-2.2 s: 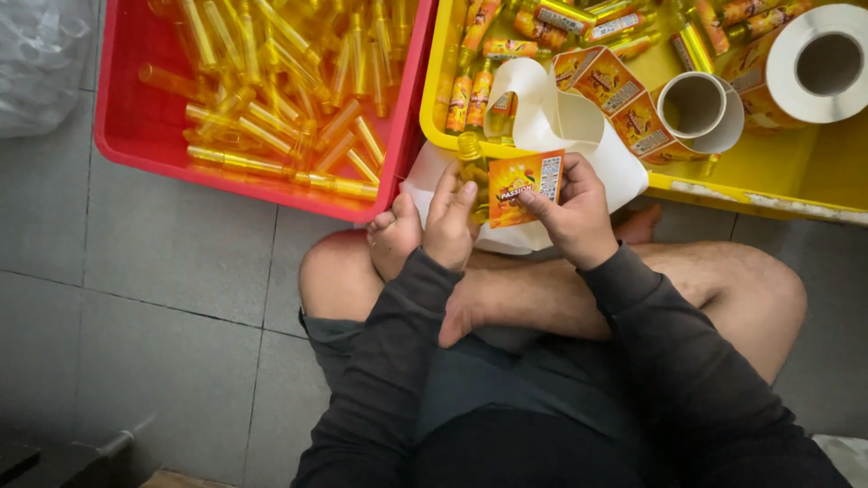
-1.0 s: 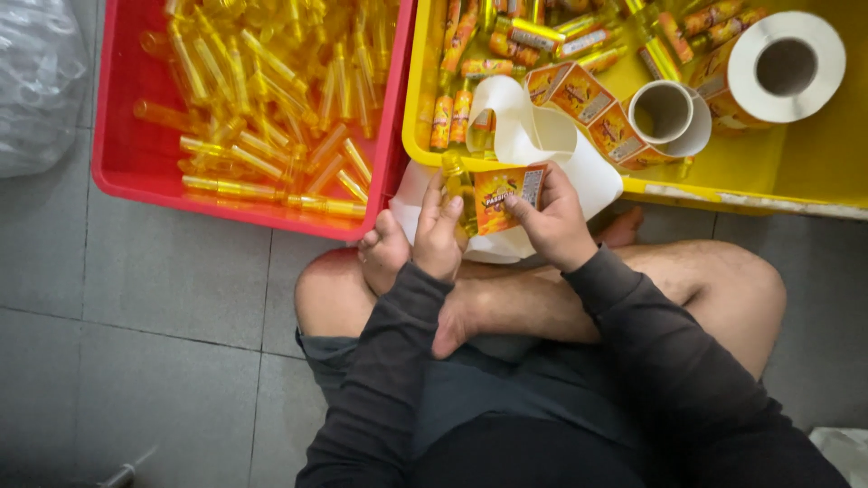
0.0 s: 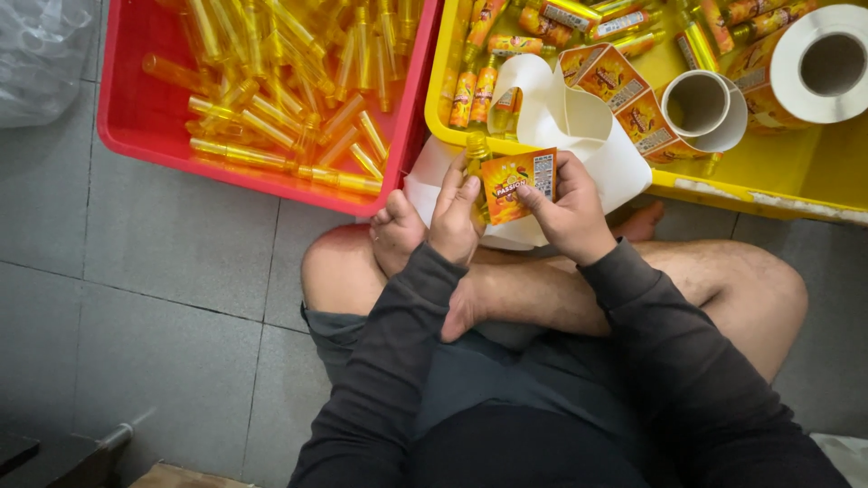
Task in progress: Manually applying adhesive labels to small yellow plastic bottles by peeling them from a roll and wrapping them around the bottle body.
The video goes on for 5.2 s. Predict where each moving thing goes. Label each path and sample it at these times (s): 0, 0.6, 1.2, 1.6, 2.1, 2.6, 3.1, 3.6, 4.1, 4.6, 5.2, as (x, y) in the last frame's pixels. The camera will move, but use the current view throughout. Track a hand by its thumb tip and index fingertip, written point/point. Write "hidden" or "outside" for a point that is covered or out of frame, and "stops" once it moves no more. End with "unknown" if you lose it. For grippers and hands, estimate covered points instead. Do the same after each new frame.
yellow plastic bottle: (479, 176) (480, 176) (481, 178) (487, 180) (488, 188) (491, 187) (487, 190) (491, 190) (495, 197) (496, 193) (506, 192)
left hand: (474, 178)/(471, 144) (474, 182)/(472, 147) (477, 185)/(473, 148) (486, 187)/(480, 145) (515, 218)/(495, 162) (517, 212)/(499, 168) (484, 182)/(497, 167) (499, 194)/(499, 164) (512, 217)/(503, 168) (499, 205)/(507, 165) (502, 211)/(501, 182)
right hand: (521, 189)/(531, 166) (519, 190)/(530, 168) (518, 190)/(529, 168) (519, 189)/(531, 166) (537, 169)/(528, 179) (536, 165)/(530, 178) (526, 174)/(523, 186) (530, 171)/(527, 184) (528, 177)/(528, 188) (537, 166)/(532, 185) (531, 171)/(527, 191)

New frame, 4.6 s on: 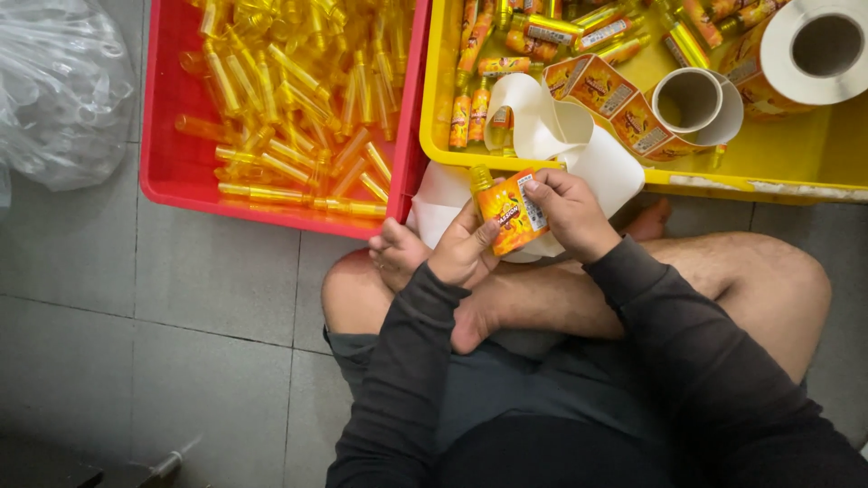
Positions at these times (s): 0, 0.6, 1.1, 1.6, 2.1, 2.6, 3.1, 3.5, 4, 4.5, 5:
yellow plastic bottle: (494, 211) (503, 209) (501, 206) (500, 204) (499, 204) (498, 203) (494, 211) (503, 217) (481, 206) (457, 209) (502, 146)
orange adhesive label: (511, 213) (510, 213) (507, 211) (505, 210) (503, 210) (504, 207) (498, 214) (509, 224) (485, 210) (466, 210) (509, 149)
left hand: (497, 222)/(501, 184) (502, 228)/(500, 200) (499, 223)/(502, 197) (491, 222)/(491, 196) (494, 216)/(499, 191) (493, 216)/(494, 192) (501, 223)/(498, 192) (507, 227)/(509, 192) (481, 209)/(480, 179) (459, 208)/(445, 194) (467, 222)/(456, 180)
right hand: (530, 182)/(528, 201) (524, 187)/(523, 206) (522, 188)/(525, 209) (520, 188)/(523, 211) (515, 191)/(517, 206) (507, 200)/(516, 202) (501, 209)/(512, 200) (501, 212)/(512, 204) (492, 220)/(491, 192) (507, 203)/(494, 191) (547, 172)/(549, 155)

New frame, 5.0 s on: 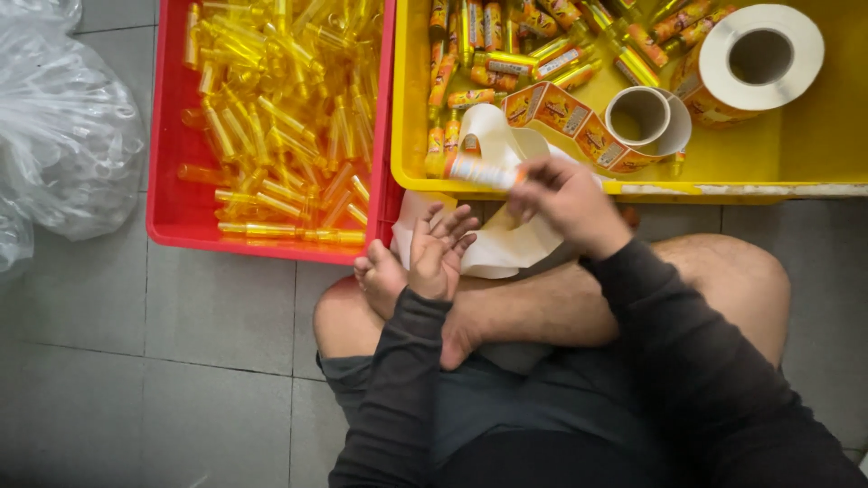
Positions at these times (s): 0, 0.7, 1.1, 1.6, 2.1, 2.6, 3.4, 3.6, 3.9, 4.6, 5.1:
yellow plastic bottle: (477, 171) (599, 101) stops
orange adhesive label: (483, 172) (605, 100) stops
label strip with white backing: (529, 142) (532, 167) (526, 179) (509, 201) (511, 188) (515, 187) (520, 187) (525, 186) (523, 197) (562, 174) (562, 174)
orange adhesive label: hidden (521, 166) (508, 165) (506, 177) (503, 211) (495, 206) (504, 217) (506, 210) (603, 159) (457, 268) (424, 288)
left hand: (450, 241)/(437, 203) (479, 225)/(475, 202) (498, 197)/(481, 192) (487, 203)/(482, 199) (493, 245)/(494, 233) (479, 241)/(486, 232) (498, 254)/(501, 242) (500, 255)/(500, 246) (484, 252)/(479, 220) (469, 301)/(404, 252) (426, 301)/(408, 257)
right hand: (515, 189)/(517, 175) (534, 183)/(557, 145) (521, 193)/(531, 170) (512, 223)/(516, 192) (494, 241)/(492, 217) (485, 246)/(478, 210) (502, 243)/(498, 233) (517, 231)/(509, 230) (658, 137)/(630, 155) (457, 311)/(456, 259) (432, 289)/(429, 270)

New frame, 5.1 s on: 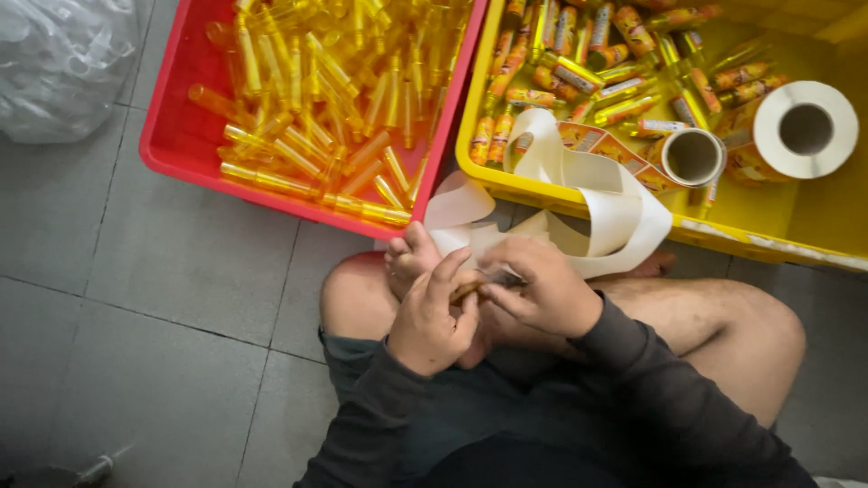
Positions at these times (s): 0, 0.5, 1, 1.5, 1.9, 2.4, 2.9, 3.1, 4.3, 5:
orange adhesive label: (477, 282) (491, 204) (521, 182) (556, 93) (551, 107) (550, 113) (529, 130) (522, 134) (517, 131) (513, 132)
yellow plastic bottle: hidden hidden (378, 84) (461, 80) (467, 89) (457, 102) (475, 111) (478, 114) (488, 110) (490, 111)
left hand: (473, 296)/(471, 247) (415, 143)/(401, 105) (395, 99)/(359, 57) (476, 95)/(446, 50) (461, 102)/(446, 64) (470, 117)/(442, 82) (474, 120)/(464, 83) (474, 122)/(467, 85) (499, 122)/(486, 84) (500, 127)/(487, 88)
right hand: (487, 284)/(486, 264) (502, 202)/(502, 212) (535, 192)/(535, 184) (565, 102)/(569, 91) (551, 110)/(553, 97) (548, 113)/(552, 100) (529, 128)/(533, 119) (525, 133)/(527, 126) (513, 144)/(520, 133) (510, 147)/(516, 134)

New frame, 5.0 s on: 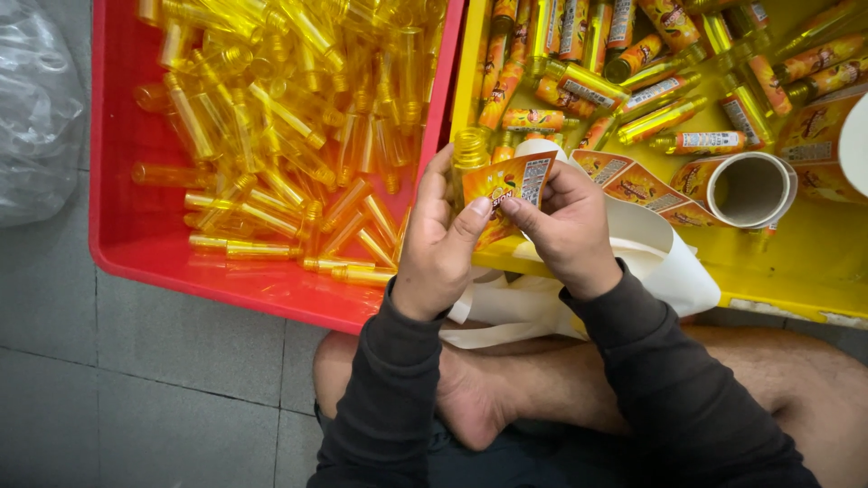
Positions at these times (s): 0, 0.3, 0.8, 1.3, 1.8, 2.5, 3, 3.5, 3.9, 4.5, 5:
orange adhesive label: (507, 195) (507, 194) (509, 197) (500, 199) (489, 203) (496, 209) (602, 179) (519, 202) (516, 204) stops
yellow plastic bottle: (469, 183) (469, 184) (464, 187) (448, 178) (438, 179) (439, 182) (407, 178) (453, 190) stops
left hand: (483, 209)/(465, 145) (491, 208)/(468, 142) (491, 211)/(461, 144) (438, 183)/(440, 142) (438, 181)/(432, 144) (441, 182)/(428, 140) (380, 174)/(388, 135) (435, 185)/(437, 138) (473, 202)/(453, 137) (474, 207)/(451, 141) (476, 211)/(454, 144)
right hand: (506, 205)/(516, 183) (504, 205)/(514, 184) (527, 192)/(530, 198) (513, 204)/(524, 215) (499, 208)/(512, 222) (501, 219)/(519, 230) (620, 180)/(649, 201) (516, 201)/(536, 197) (514, 204)/(532, 197) stops

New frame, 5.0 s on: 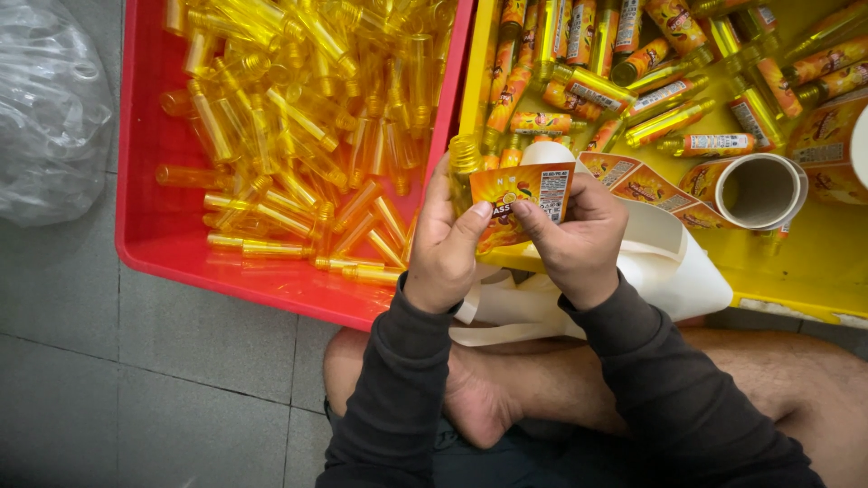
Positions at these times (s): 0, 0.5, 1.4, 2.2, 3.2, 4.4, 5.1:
orange adhesive label: (519, 203) (522, 203) (508, 209) (508, 211) (511, 226) (507, 230) (510, 242)
yellow plastic bottle: (467, 190) (470, 192) (458, 192) (464, 194) (485, 212) (498, 216) (505, 230)
left hand: (486, 212)/(464, 146) (489, 215)/(469, 148) (460, 195)/(456, 144) (467, 195)/(470, 147) (465, 226)/(498, 170) (480, 221)/(504, 176) (482, 235)/(493, 185)
right hand: (518, 206)/(538, 195) (523, 204)/(541, 197) (537, 190)/(533, 216) (546, 179)/(544, 211) (545, 196)/(546, 224) (538, 187)/(534, 217) (533, 200)/(531, 233)

